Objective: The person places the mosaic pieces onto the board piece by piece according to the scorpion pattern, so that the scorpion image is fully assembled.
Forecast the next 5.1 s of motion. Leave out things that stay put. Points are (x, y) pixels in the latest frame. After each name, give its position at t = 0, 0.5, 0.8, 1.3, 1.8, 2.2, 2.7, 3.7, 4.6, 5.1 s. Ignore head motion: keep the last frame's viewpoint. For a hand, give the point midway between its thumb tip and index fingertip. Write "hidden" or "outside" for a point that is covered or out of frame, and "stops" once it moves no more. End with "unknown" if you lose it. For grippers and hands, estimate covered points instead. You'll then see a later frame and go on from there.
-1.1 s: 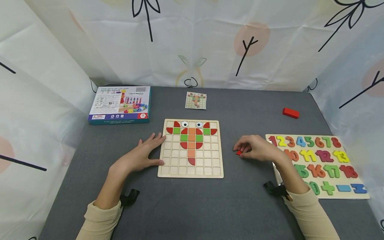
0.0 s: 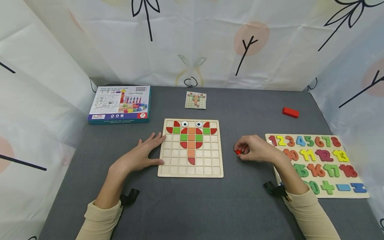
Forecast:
small red triangle mosaic piece: (238, 152) (227, 153) (212, 155) (202, 159) (199, 162) stops
small red triangle mosaic piece: (255, 151) (255, 151) (255, 151) (255, 151) (255, 151) (255, 151) (255, 151) (255, 151) (255, 150) (247, 150)
right hand: (237, 154) (225, 155) (211, 158) (201, 163) (197, 165) (197, 165) (193, 168) (238, 157) (253, 154) (246, 153)

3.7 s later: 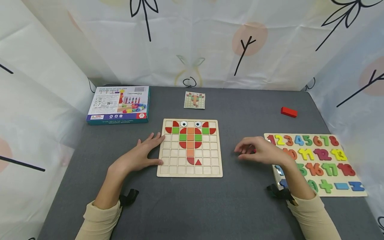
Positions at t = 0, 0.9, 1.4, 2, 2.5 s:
small red triangle mosaic piece: (254, 151) (253, 149) (246, 150) (215, 160) (201, 169)
right hand: (237, 156) (252, 153) (245, 153) (214, 164) (199, 172)

